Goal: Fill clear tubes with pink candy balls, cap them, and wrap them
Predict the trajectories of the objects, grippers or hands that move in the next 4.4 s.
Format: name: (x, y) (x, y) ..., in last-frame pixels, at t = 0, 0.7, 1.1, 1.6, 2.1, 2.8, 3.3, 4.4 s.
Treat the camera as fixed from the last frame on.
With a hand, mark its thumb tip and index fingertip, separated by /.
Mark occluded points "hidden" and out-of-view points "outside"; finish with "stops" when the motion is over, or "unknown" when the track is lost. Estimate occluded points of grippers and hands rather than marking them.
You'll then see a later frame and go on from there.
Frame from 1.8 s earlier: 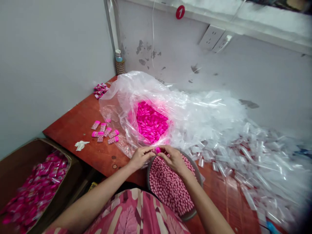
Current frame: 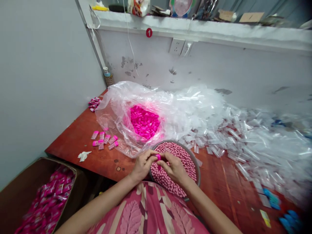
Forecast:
clear candy tube: (156, 158) (155, 165) (149, 166) (104, 137) (106, 137) (109, 138) stops
bright pink cap: (158, 157) (155, 158) (151, 159) hidden hidden hidden hidden hidden
clear candy tube: hidden hidden hidden hidden (162, 157) (143, 145) (142, 139) (150, 147)
bright pink cap: hidden hidden hidden hidden hidden hidden (155, 126) (152, 145)
left hand: (157, 157)/(160, 155) (152, 159)/(154, 156) (148, 158)/(149, 157) (110, 134)/(108, 133) (119, 139)/(117, 134) (144, 146)/(145, 143) (142, 140)/(144, 137) (151, 150)/(152, 155)
right hand: (159, 160)/(158, 159) (159, 157)/(156, 156) (154, 157)/(153, 158) (168, 150)/(168, 152) (165, 155)/(166, 156) (153, 124)/(154, 125) (153, 125)/(153, 125) (153, 151)/(152, 145)

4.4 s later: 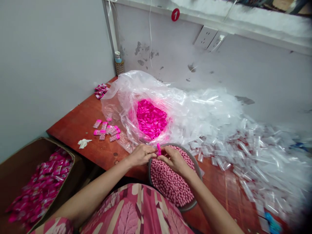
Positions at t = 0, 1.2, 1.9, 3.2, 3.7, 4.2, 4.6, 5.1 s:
clear candy tube: (156, 151) (148, 145) hidden hidden hidden hidden hidden hidden
bright pink cap: (159, 150) (150, 140) hidden hidden hidden hidden hidden hidden
bunch of clear tubes: hidden hidden hidden (202, 145) (198, 135) (204, 156) (194, 144) (197, 161)
left hand: (157, 155)/(156, 160) (150, 145)/(149, 144) unknown
right hand: (160, 157)/(158, 149) (149, 156)/(157, 140) (207, 174)/(206, 171) (204, 150)/(204, 148) (206, 160)/(202, 157) (210, 159)/(207, 157) (206, 163)/(201, 166) (199, 170)/(200, 159)

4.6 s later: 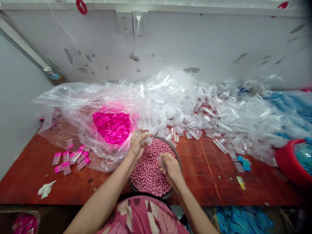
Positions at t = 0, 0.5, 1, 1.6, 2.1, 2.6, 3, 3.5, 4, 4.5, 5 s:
bunch of clear tubes: (145, 139) (151, 156) (150, 164) (153, 156) (152, 160) (153, 166) (161, 161) (157, 160) (154, 160) (151, 160) (148, 164)
left hand: (150, 137)/(146, 133) (152, 159)/(154, 142) (151, 152)/(155, 143) (156, 165)/(149, 141) (151, 163)/(152, 142) unknown
right hand: (163, 152)/(162, 155) (154, 164)/(156, 150) (151, 169)/(152, 149) (160, 160)/(158, 152) (157, 166)/(157, 150) (149, 176)/(150, 154) (162, 164)/(161, 153) (155, 160)/(151, 157) (153, 165)/(152, 151) (156, 163)/(154, 158) (151, 167)/(148, 157)

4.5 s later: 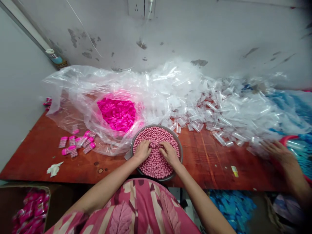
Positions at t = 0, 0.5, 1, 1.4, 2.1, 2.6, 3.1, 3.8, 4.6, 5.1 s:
clear candy tube: hidden hidden (153, 146) (133, 145) (120, 132) (133, 134) (139, 142) (137, 141) (98, 138) (78, 142)
bright pink cap: hidden hidden hidden hidden (127, 127) (137, 131) (142, 140) (142, 137) (99, 133) (84, 137)
left hand: (151, 148)/(152, 146) (155, 147)/(156, 142) (148, 147)/(150, 144) (122, 141)/(127, 141) (106, 131)/(111, 129) (123, 136)/(127, 132) (130, 141)/(135, 141) (126, 138)/(130, 134) (89, 135)/(92, 131) (117, 138)/(118, 132)
right hand: (161, 149)/(159, 145) (157, 150)/(155, 141) (155, 149)/(155, 146) (131, 125)/(130, 124) (118, 127)/(116, 124) (126, 133)/(123, 129) (135, 143)/(128, 137) (137, 133)/(133, 132) (147, 131)/(147, 130) (155, 145)/(155, 147)

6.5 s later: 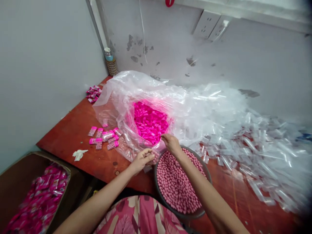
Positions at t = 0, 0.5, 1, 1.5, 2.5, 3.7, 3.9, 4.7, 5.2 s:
clear candy tube: (152, 156) (139, 146) (154, 142) (173, 158) (189, 163) (185, 169) (179, 165) (154, 156) hidden
bright pink cap: hidden hidden (164, 141) (177, 163) (193, 160) (188, 167) (185, 163) (156, 150) hidden
left hand: (155, 156)/(157, 154) (141, 144)/(142, 143) (154, 142)/(155, 140) (174, 153)/(172, 151) (184, 164)/(186, 157) (186, 170)/(189, 165) (178, 164)/(180, 157) (151, 154)/(152, 148) unknown
right hand: (163, 138)/(160, 137) (157, 129)/(155, 130) (165, 137)/(163, 138) (181, 156)/(178, 157) (196, 166)/(194, 156) (190, 174)/(187, 168) (198, 172)/(193, 163) (179, 153)/(173, 151) (181, 165)/(180, 162)

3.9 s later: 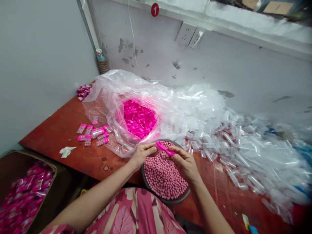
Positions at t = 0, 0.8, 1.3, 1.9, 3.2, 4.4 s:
clear candy tube: (157, 149) (138, 145) hidden hidden hidden hidden
bright pink cap: (163, 148) (141, 141) hidden hidden hidden hidden
clear candy tube: hidden hidden (164, 155) (166, 159) (136, 138) (137, 136)
left hand: (157, 149)/(160, 144) (135, 144)/(137, 139) unknown
right hand: (172, 154)/(170, 147) (160, 141)/(156, 140) (164, 156)/(164, 153) (169, 161)/(168, 153) (141, 132)/(139, 128) (142, 137)/(141, 132)

